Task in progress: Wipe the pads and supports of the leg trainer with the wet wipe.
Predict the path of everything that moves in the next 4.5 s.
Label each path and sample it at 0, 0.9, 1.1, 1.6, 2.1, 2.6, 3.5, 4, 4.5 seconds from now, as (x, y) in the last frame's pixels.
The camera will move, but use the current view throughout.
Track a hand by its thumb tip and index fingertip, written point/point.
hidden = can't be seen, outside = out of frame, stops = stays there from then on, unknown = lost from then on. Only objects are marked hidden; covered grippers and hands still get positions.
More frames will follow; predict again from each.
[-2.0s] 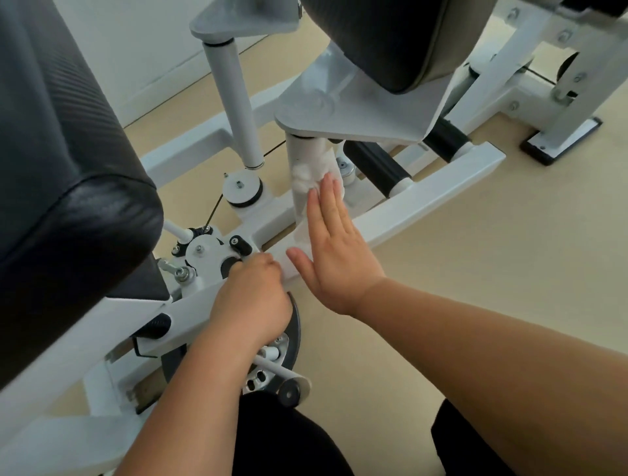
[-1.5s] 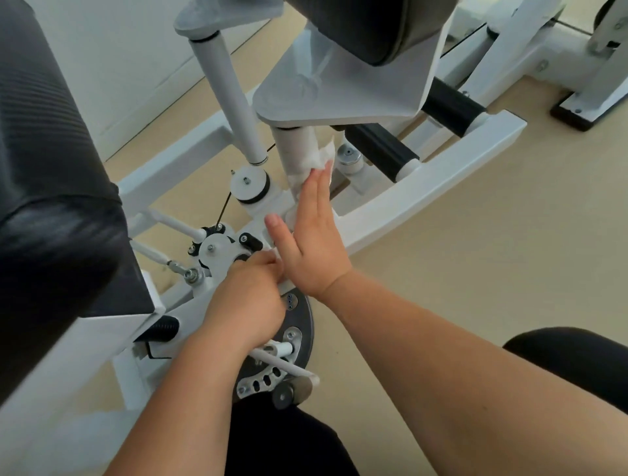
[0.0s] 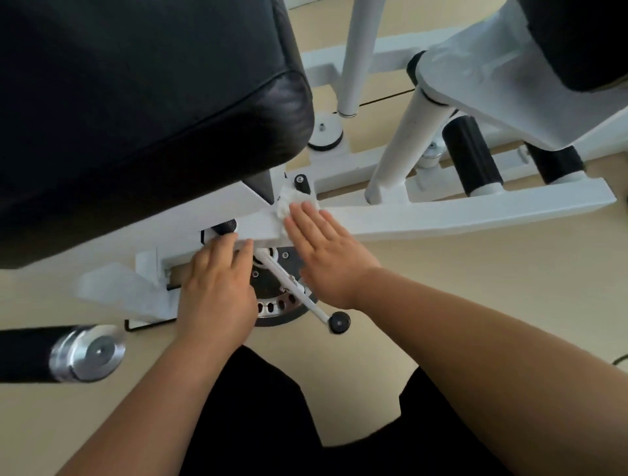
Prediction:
white wet wipe: (292, 203) (319, 201) (274, 211) (420, 200) (485, 190) (549, 177) (516, 180) (551, 188) (552, 208)
left hand: (237, 290)/(243, 248) (239, 287)/(238, 236) (247, 286)/(249, 230) (333, 244)/(362, 211) (406, 244)/(422, 223) (455, 248)/(464, 229) (452, 237)/(469, 220) (454, 234)/(477, 216) (455, 233)/(490, 213)
right hand: (299, 260)/(289, 212) (354, 246)/(316, 209) (298, 260)/(266, 218) (432, 267)/(421, 206) (460, 259)/(478, 194) (507, 244)/(541, 180) (499, 252)/(503, 194) (490, 212)/(527, 193) (487, 203)/(534, 203)

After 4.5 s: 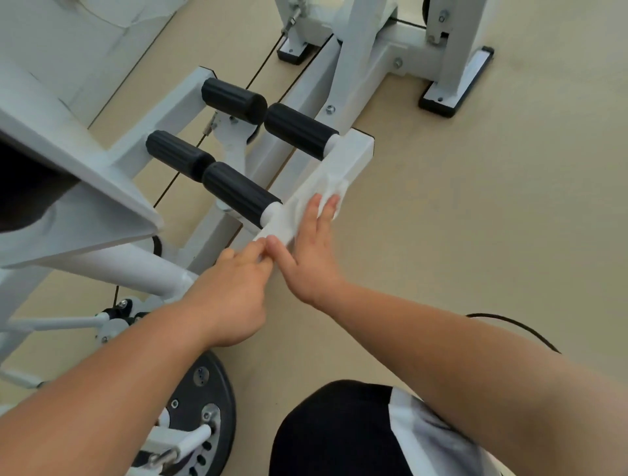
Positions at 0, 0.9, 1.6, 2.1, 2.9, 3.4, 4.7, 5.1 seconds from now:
white wet wipe: (326, 192) (346, 153) (274, 216) (166, 334) (62, 444) (52, 464) (119, 464) (118, 472)
left hand: (256, 290)/(278, 241) (254, 289)/(269, 247) (213, 302)/(240, 261) (73, 453)/(85, 424) outside outside outside/(84, 471) outside/(104, 466)
right hand: (268, 236)/(315, 196) (294, 189)/(335, 163) (293, 280)/(278, 222) (250, 348)/(176, 350) (155, 417)/(70, 459) (137, 428)/(67, 473) (196, 437)/outside (187, 443)/outside

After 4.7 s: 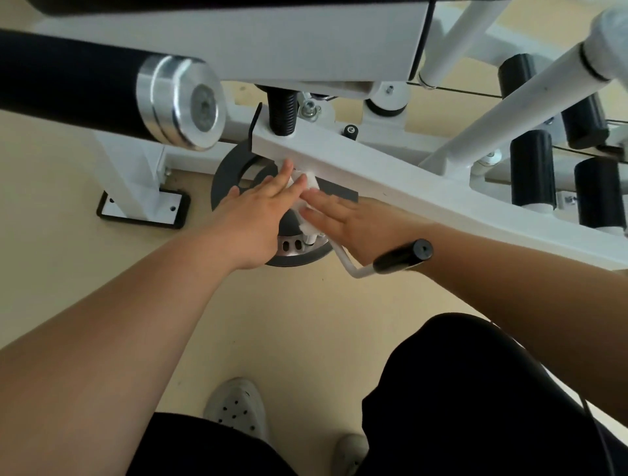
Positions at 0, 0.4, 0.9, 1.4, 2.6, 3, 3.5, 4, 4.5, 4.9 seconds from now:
white wet wipe: (306, 191) (303, 195) (349, 265) (336, 277) (318, 193) (327, 136) (396, 167) (461, 164) (446, 153) (474, 160)
left hand: (266, 231)/(298, 168) (252, 225)/(293, 178) (254, 228)/(297, 176) (264, 234)/(296, 179) (260, 195)/(278, 140) (297, 189)/(310, 151) (353, 187)/(392, 148) (377, 190)/(413, 164) (380, 192)/(411, 167) (381, 193)/(412, 163)
right hand: (345, 241)/(300, 201) (346, 238)/(299, 199) (395, 286)/(342, 287) (378, 287)/(331, 272) (359, 222)/(323, 185) (333, 218)/(327, 145) (394, 232)/(401, 160) (456, 230)/(484, 150) (448, 224)/(449, 140) (445, 214)/(498, 108)

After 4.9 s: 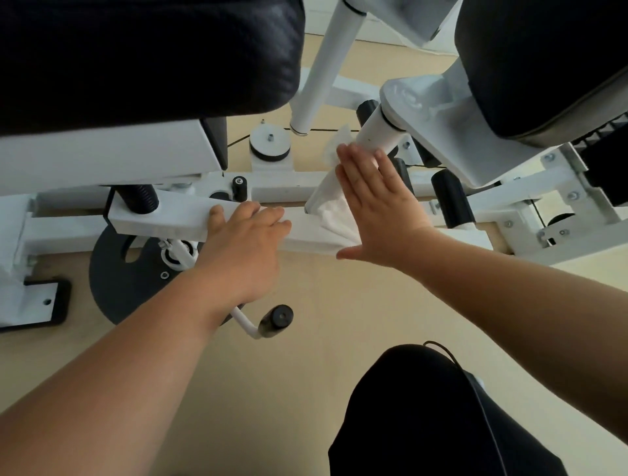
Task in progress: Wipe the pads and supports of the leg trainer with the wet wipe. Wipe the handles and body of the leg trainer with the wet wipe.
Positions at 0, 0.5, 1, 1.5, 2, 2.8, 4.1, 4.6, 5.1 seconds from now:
white wet wipe: (339, 201) (331, 216) (316, 237) (510, 242) hidden hidden hidden hidden hidden
left hand: (267, 245)/(290, 211) (269, 245)/(289, 221) (258, 254)/(284, 218) (393, 281)/(399, 228) unknown
right hand: (330, 251)/(345, 156) (308, 276)/(322, 218) (330, 272)/(317, 226) (594, 303)/(507, 230) unknown

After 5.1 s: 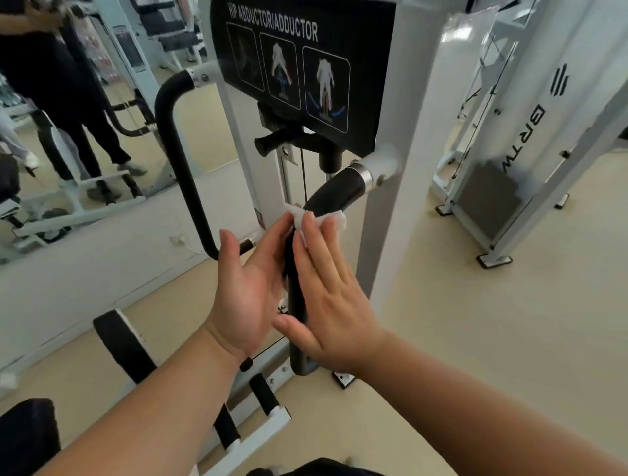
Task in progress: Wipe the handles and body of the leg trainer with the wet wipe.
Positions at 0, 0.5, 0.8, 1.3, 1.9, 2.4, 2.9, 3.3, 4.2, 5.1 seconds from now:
white wet wipe: (316, 220) (298, 254) (317, 202) (309, 228) (298, 283) (299, 307) (298, 299) (300, 329) (291, 346) (300, 324)
left hand: (235, 227)/(304, 216) (234, 262)/(295, 266) (237, 260)/(295, 266) (252, 293)/(295, 301) (254, 312)/(293, 321) (256, 324)/(292, 321) (250, 328)/(295, 326) (261, 343)/(295, 343) (284, 343)/(285, 337) (270, 353)/(291, 338)
right hand: (276, 302)/(308, 226) (247, 321)/(278, 258) (265, 263)/(290, 206) (279, 287)/(285, 235) (285, 333)/(280, 287) (292, 346)/(280, 311) (299, 333)/(284, 302) (299, 364)/(287, 341) (299, 352)/(299, 351) (304, 329)/(306, 328)

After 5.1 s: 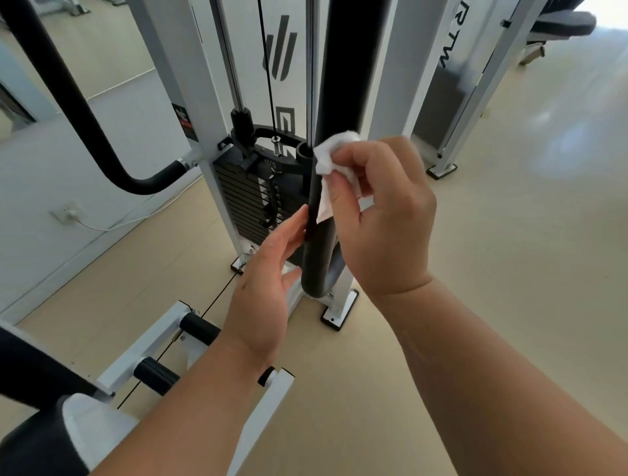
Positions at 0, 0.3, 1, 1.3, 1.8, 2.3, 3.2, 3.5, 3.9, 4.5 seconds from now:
white wet wipe: (336, 160) (338, 185) (306, 245) (301, 234) (300, 266) (309, 296) (321, 260) (340, 246) (338, 256) (332, 261)
left hand: (290, 231)/(314, 209) (268, 242)/(308, 221) (251, 269)/(307, 259) (253, 284)/(307, 271) (246, 288)/(290, 276) (275, 290)/(294, 270) (313, 283)/(304, 262) (313, 282)/(302, 264) stops
right hand: (345, 166)/(349, 164) (347, 194)/(347, 191) (319, 250)/(314, 243) (317, 238)/(314, 225) (313, 267)/(314, 262) (325, 288)/(318, 283) (332, 259)/(324, 254) (354, 248)/(342, 244) (352, 259)/(342, 251) (342, 269)/(333, 255)

